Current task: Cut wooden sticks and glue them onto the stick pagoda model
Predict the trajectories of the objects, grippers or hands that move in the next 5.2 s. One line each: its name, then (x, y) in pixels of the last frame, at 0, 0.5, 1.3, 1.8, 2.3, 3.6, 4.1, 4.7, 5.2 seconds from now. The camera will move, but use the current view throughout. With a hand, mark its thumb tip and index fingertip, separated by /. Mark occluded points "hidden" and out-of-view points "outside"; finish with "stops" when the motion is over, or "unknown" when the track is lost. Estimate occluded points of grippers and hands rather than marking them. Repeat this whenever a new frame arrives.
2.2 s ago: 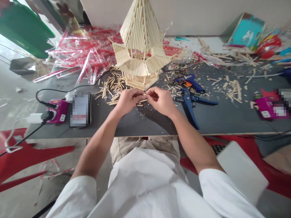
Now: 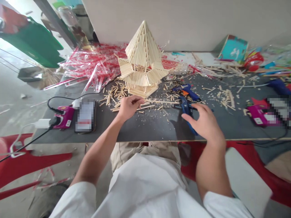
blue hand cutter: (187, 112) (189, 112) (156, 119) (155, 114) (152, 111) (178, 110) (202, 115) stops
thin wooden stick: (160, 102) (160, 98) (161, 94) (163, 98) (162, 99) (164, 101) (164, 101) (164, 101) (158, 101)
left hand: (144, 101)/(144, 102) (143, 98)/(143, 101) (142, 98)/(142, 99) (145, 99)/(145, 101) (145, 100)/(146, 102) (146, 107)/(146, 108) (144, 109)/(144, 110) (143, 102)/(145, 102) (146, 102)/(147, 103)
right hand: (183, 114)/(190, 104) (192, 119)/(199, 111) (161, 121)/(162, 132) (157, 117)/(157, 128) (152, 116)/(152, 125) (176, 119)/(175, 124) (197, 121)/(209, 119) (186, 108)/(185, 104) (162, 102)/(163, 104)

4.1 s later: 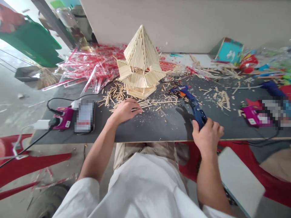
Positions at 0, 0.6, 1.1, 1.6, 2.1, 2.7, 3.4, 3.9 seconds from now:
thin wooden stick: (163, 102) (163, 102) (156, 103) (153, 103) (151, 104) (149, 101) (149, 104) (149, 104)
left hand: (142, 110)/(143, 111) (142, 103)/(143, 103) (144, 104)/(145, 104) (144, 103)/(145, 102) (147, 105)/(147, 106) (147, 104)/(146, 104) (147, 106)/(145, 106) (148, 107)/(146, 105)
right hand: (193, 122)/(205, 119) (183, 109)/(182, 105) (160, 103)/(161, 105) (156, 104)/(155, 104) (152, 106)/(151, 106) (149, 104)/(147, 103) (150, 104)/(148, 105) (150, 104)/(148, 105)

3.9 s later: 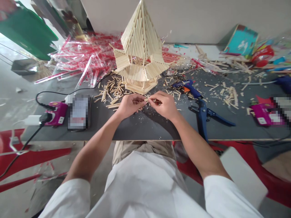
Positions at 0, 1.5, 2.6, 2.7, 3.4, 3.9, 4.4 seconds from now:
blue hand cutter: (203, 114) (203, 114) (206, 111) (201, 117) (154, 109) (150, 106) (150, 105)
thin wooden stick: (149, 100) (150, 101) (158, 94) (159, 90) (157, 86) (159, 94) (159, 94)
left hand: (148, 103)/(146, 100) (147, 102)/(146, 104) (143, 96)/(141, 99) (142, 94)/(141, 99) (141, 95)/(141, 97) (145, 98)/(144, 100) (143, 98)/(144, 100)
right hand: (150, 100)/(149, 101) (149, 101)/(148, 102) (207, 120)/(207, 121) (200, 121)/(198, 125) (150, 113)/(155, 118) (145, 112)/(150, 118) (146, 109)/(151, 121)

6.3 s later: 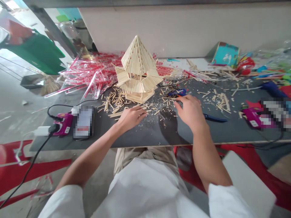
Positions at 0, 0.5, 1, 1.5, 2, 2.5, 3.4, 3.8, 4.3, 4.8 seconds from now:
thin wooden stick: (169, 99) (169, 98) (169, 100) (151, 106) (148, 108) (144, 109) stops
left hand: (146, 114)/(147, 114) (133, 103)/(133, 104) (136, 106)/(136, 106) (139, 107)/(139, 107) (140, 109)/(140, 109) (141, 110)/(142, 110) stops
right hand: (176, 103)/(176, 101) (175, 99)/(174, 99) (174, 100)/(173, 101) (155, 107)/(152, 108) (152, 108)/(150, 109) (146, 110)/(144, 110) stops

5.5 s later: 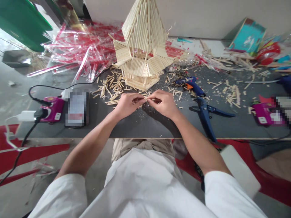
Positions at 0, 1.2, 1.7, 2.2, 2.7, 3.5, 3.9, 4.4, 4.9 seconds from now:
blue hand cutter: (205, 111) (207, 113) (174, 116) (152, 106) (149, 102) (167, 105) (223, 101) (222, 107) (225, 108)
thin wooden stick: (149, 97) (154, 91) (154, 85) (157, 88) (155, 89) hidden hidden hidden hidden
left hand: (145, 101)/(145, 100) (141, 94)/(141, 96) (139, 92)/(139, 95) (141, 95)/(142, 95) (142, 95)/(142, 95) (141, 102)/(142, 104) (140, 101)/(141, 102) (140, 102)/(141, 103) (139, 98)/(141, 99)
right hand: (148, 100)/(147, 101) (201, 119)/(217, 107) (179, 116)/(176, 127) (151, 104)/(152, 115) (147, 104)/(150, 117) (167, 111)/(168, 120) (215, 108)/(220, 112) (216, 112)/(235, 112) (193, 81)/(192, 81)

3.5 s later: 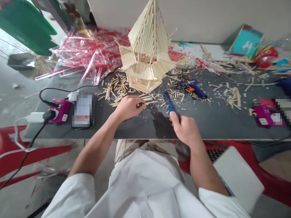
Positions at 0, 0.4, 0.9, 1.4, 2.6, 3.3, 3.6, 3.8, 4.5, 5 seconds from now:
blue hand cutter: (171, 107) (225, 102) (223, 109) (227, 109) stops
thin wooden stick: hidden hidden hidden hidden hidden (188, 87) (165, 94) (166, 94) (162, 97) (157, 98)
left hand: (145, 104)/(145, 105) (144, 103)/(145, 104) (144, 104)/(145, 105) (143, 100)/(144, 101) (142, 97)/(142, 98) (146, 98)/(146, 100) (145, 98)/(146, 99) (146, 99)/(147, 99) (144, 99)/(145, 100) (144, 98)/(145, 99)
right hand: (171, 112)/(171, 122) (216, 110)/(221, 113) (217, 114)/(236, 114) (195, 84)/(193, 83) (171, 77)/(174, 77) (185, 89)/(185, 85) (160, 96)/(162, 95) (159, 97)/(161, 96) (160, 98)/(166, 96) (167, 91)/(166, 94)

